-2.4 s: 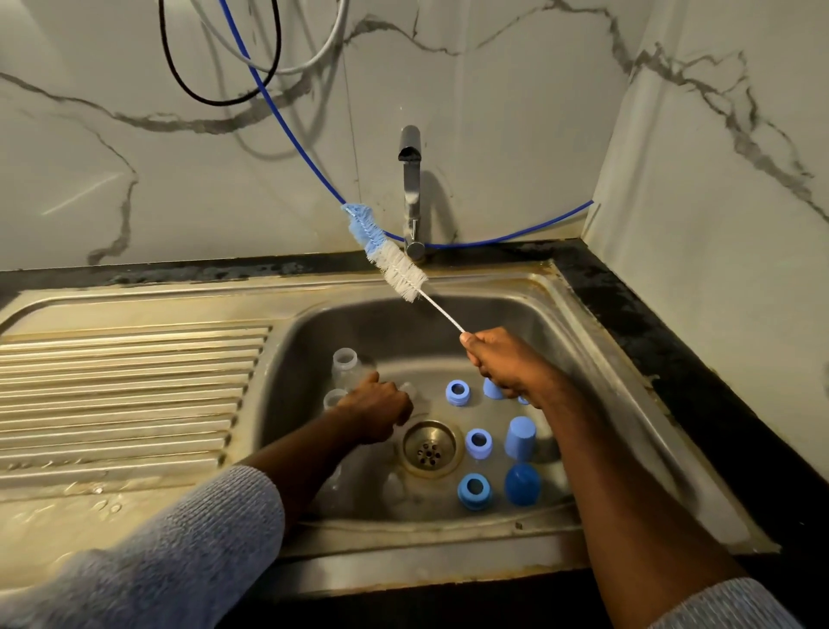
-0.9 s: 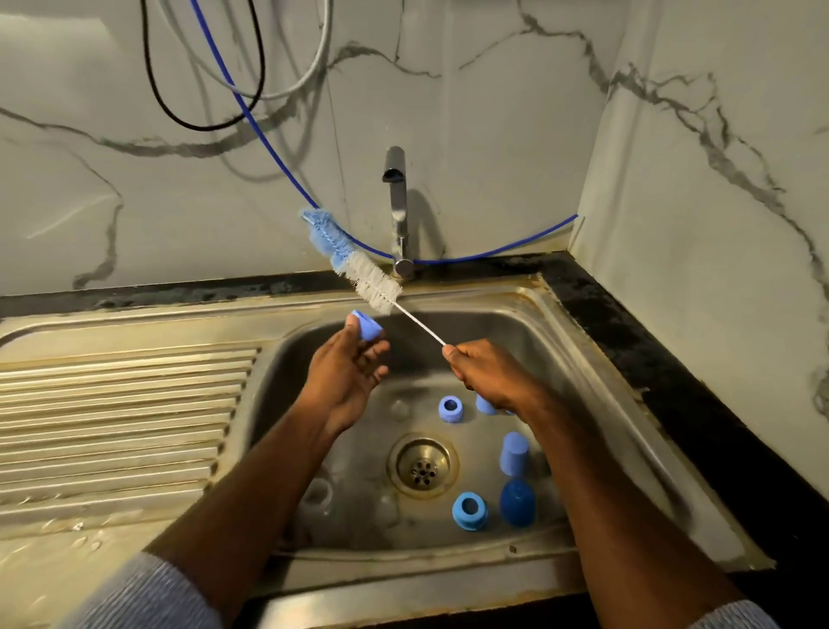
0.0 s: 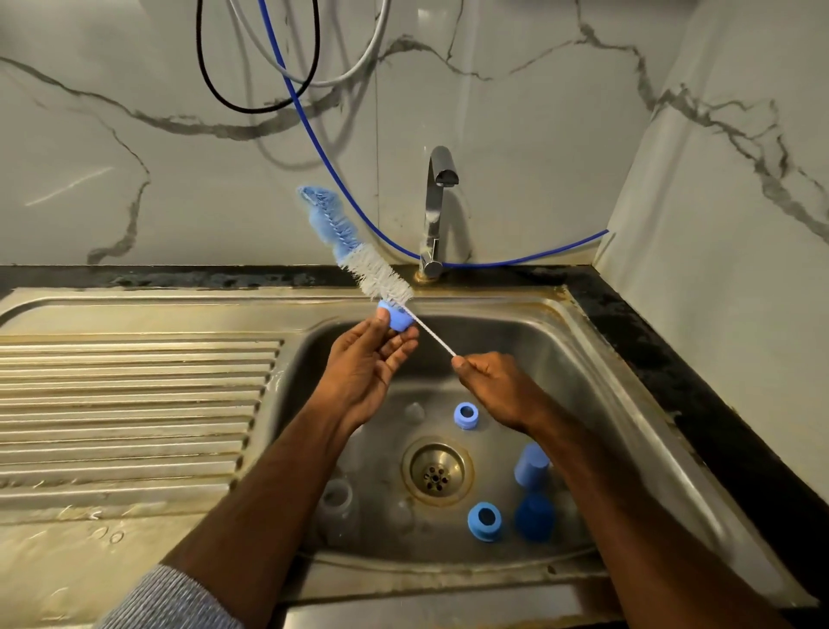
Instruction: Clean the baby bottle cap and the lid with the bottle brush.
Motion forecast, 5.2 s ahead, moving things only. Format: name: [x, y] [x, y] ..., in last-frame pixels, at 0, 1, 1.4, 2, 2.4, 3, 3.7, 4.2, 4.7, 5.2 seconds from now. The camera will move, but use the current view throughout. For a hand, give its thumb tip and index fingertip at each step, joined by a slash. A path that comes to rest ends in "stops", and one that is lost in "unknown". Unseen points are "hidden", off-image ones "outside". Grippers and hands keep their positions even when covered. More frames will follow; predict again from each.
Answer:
blue and white bottle brush: [385, 283] [380, 285] [379, 284] [382, 302] [378, 312] [378, 300] [386, 303] [381, 301] [395, 308] [389, 300]
periwinkle bottle screw ring: [395, 315] [383, 317] [390, 320] [373, 324] [347, 315] [362, 319] [362, 319] [382, 334] [365, 337] [374, 325]
left hand: [382, 313]/[396, 315] [378, 315]/[390, 313] [368, 308]/[407, 324] [369, 316]/[374, 308] [367, 322]/[356, 307] [384, 328]/[373, 308] [363, 318]/[371, 305] [392, 336]/[390, 317] [368, 343]/[375, 318] [371, 325]/[377, 307]
right hand: [454, 358]/[475, 393] [453, 363]/[477, 396] [453, 357]/[480, 391] [460, 363]/[487, 394] [460, 366]/[489, 398] [454, 363]/[481, 396] [466, 364]/[491, 398] [460, 363]/[487, 395] [477, 361]/[506, 392] [468, 358]/[499, 390]

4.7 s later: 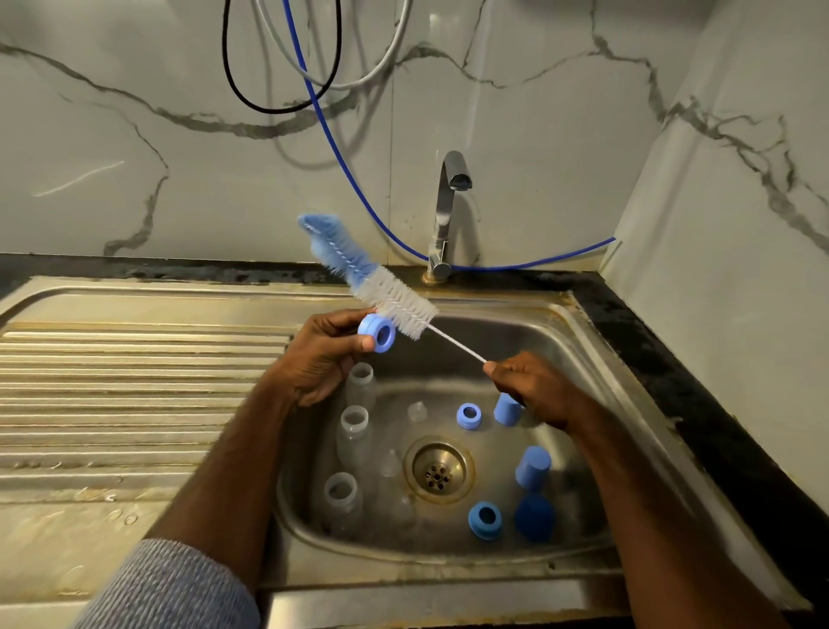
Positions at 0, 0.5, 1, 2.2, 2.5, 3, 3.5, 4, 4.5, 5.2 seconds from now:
blue and white bottle brush: [404, 307] [399, 300] [392, 293] [459, 300] [465, 300] [480, 320] [462, 314] [425, 328] [423, 340] [399, 351]
periwinkle bottle screw ring: [377, 333] [384, 323] [403, 327] [505, 464] [494, 465] stops
light blue bottle lid: [532, 467] [532, 467] [532, 467] [532, 467] [532, 467] [532, 467] [478, 380] [320, 318] [335, 318] [322, 310]
left hand: [379, 340]/[385, 316] [381, 323]/[387, 306] [398, 330]/[402, 303] [497, 477]/[510, 448] [489, 470]/[497, 451] [534, 479]/[528, 433] [478, 376]/[470, 369] [311, 316]/[307, 314] [328, 316]/[319, 305] [312, 307]/[313, 288]
right hand: [483, 362]/[511, 393] [475, 359]/[504, 390] [466, 361]/[493, 395] [526, 357]/[558, 385] [529, 356]/[559, 387] [546, 370]/[572, 399] [537, 358]/[551, 393] [511, 369]/[510, 397] [510, 376]/[508, 395] [485, 376]/[502, 398]

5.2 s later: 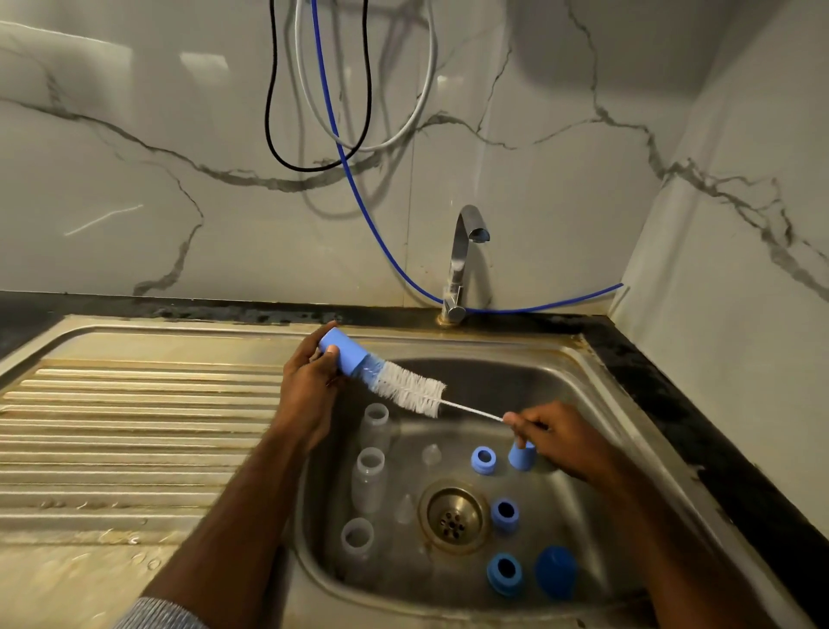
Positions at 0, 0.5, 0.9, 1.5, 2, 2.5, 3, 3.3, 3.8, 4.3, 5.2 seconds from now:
blue and white bottle brush: [417, 393] [420, 375] [410, 363] [394, 387] [396, 364] [387, 378] [388, 364] [384, 384] [399, 375] [393, 376] [407, 376]
light blue bottle lid: [343, 351] [338, 345] [324, 340] [317, 350] [310, 336] [312, 338] [304, 334] [313, 337] stops
left hand: [335, 349]/[336, 331] [336, 343]/[327, 329] [325, 344]/[311, 325] [321, 340]/[313, 329] [306, 336]/[300, 327] [304, 339]/[299, 321] [296, 338]/[294, 321] [302, 339]/[301, 323] [306, 339]/[297, 325] [310, 341]/[296, 328] [314, 342]/[295, 327]
right hand: [503, 419]/[520, 442] [521, 402]/[517, 402] [503, 426]/[520, 419] [498, 425]/[507, 421] [490, 428]/[504, 424] [488, 425]/[510, 421] [476, 431]/[496, 435] [486, 416]/[499, 450] [498, 406]/[510, 424] [493, 411]/[500, 422] [508, 405]/[517, 415]

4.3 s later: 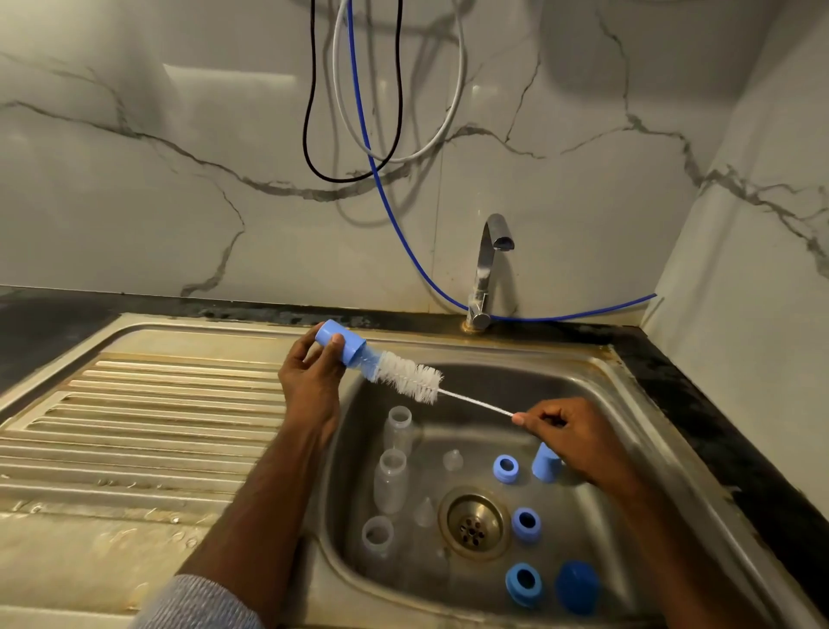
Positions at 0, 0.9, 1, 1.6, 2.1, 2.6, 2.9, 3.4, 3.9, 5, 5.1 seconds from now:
blue and white bottle brush: [416, 380] [430, 380] [437, 380] [430, 381] [430, 360] [422, 366] [426, 366] [435, 360] [426, 344] [422, 335] [423, 351]
light blue bottle lid: [341, 342] [342, 343] [324, 342] [340, 346] [350, 349] [339, 343] [343, 343] [306, 339] [406, 359] [412, 361] [396, 357]
left hand: [338, 343]/[325, 330] [342, 344]/[324, 329] [331, 344]/[313, 333] [339, 346]/[325, 338] [351, 345]/[336, 343] [327, 343]/[334, 344] [347, 343]/[329, 335] [317, 341]/[293, 323] [402, 359]/[393, 343] [407, 361]/[402, 348] [394, 356]/[394, 346]
right hand: [515, 418]/[521, 430] [530, 413]/[539, 424] [535, 414]/[543, 425] [531, 418]/[539, 424] [524, 401]/[544, 410] [508, 419]/[510, 432] [519, 413]/[517, 411] [521, 412]/[520, 426] [504, 414]/[515, 442] [497, 409]/[508, 441] [507, 413]/[523, 443]

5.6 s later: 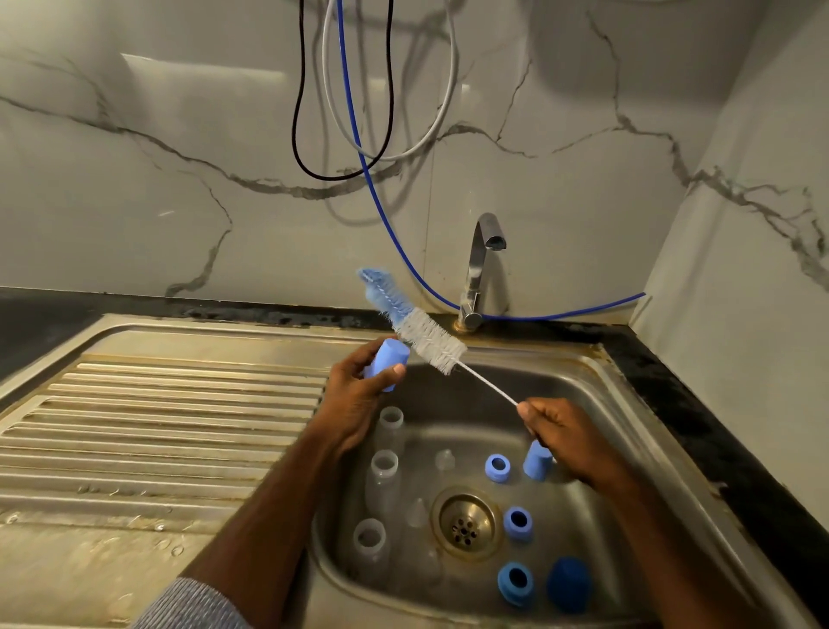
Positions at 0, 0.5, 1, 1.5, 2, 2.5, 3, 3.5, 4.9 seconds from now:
blue and white bottle brush: [438, 345] [416, 346] [422, 355] [418, 348] [428, 342] [423, 345] [418, 329] [421, 341] [430, 334]
light blue bottle lid: [389, 362] [412, 382] [395, 371] [404, 374] [414, 375] [394, 357] [417, 362] [398, 364] [413, 360]
left hand: [401, 367]/[396, 340] [427, 396]/[418, 367] [416, 377]/[404, 352] [421, 382]/[413, 356] [426, 385]/[418, 356] [388, 350]/[400, 347] [408, 356]/[416, 351] [399, 355]/[403, 350] [405, 358]/[414, 351]
right hand: [521, 404]/[537, 434] [499, 404]/[512, 430] [511, 402]/[523, 429] [503, 403]/[517, 432] [506, 400]/[524, 430] [503, 403]/[519, 434] [491, 401]/[503, 432] [499, 404]/[514, 433] [504, 400]/[521, 431]

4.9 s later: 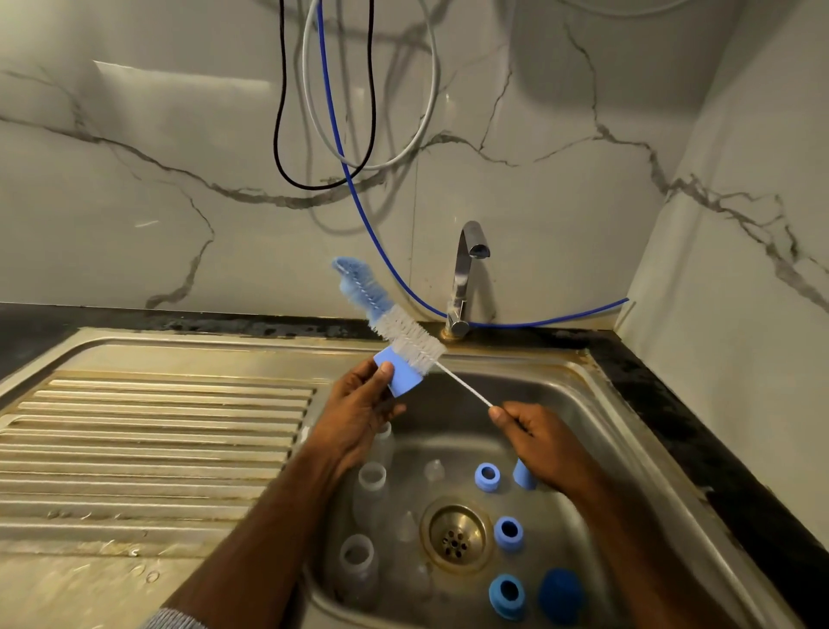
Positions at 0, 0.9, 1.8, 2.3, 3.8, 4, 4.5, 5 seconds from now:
blue and white bottle brush: [416, 344] [413, 352] [446, 343] [489, 366] [417, 405] [417, 408] [421, 392] [430, 364]
light blue bottle lid: [398, 371] [399, 382] [407, 378] [539, 480] [565, 533] stops
clear baby bottle: [358, 567] [358, 567] [358, 567] hidden hidden hidden [386, 450] [315, 367]
left hand: [391, 368]/[400, 361] [406, 380]/[400, 358] [410, 385]/[395, 362] [532, 500]/[529, 465] [354, 577]/[374, 517] [358, 554]/[386, 530] [385, 444]/[386, 406] [346, 378]/[320, 347]
right hand: [491, 409]/[509, 439] [492, 410]/[505, 440] [522, 401]/[539, 433] [562, 430]/[567, 439] [514, 466]/[514, 470] [514, 469]/[516, 473] [511, 456]/[512, 462] [517, 428]/[512, 428]

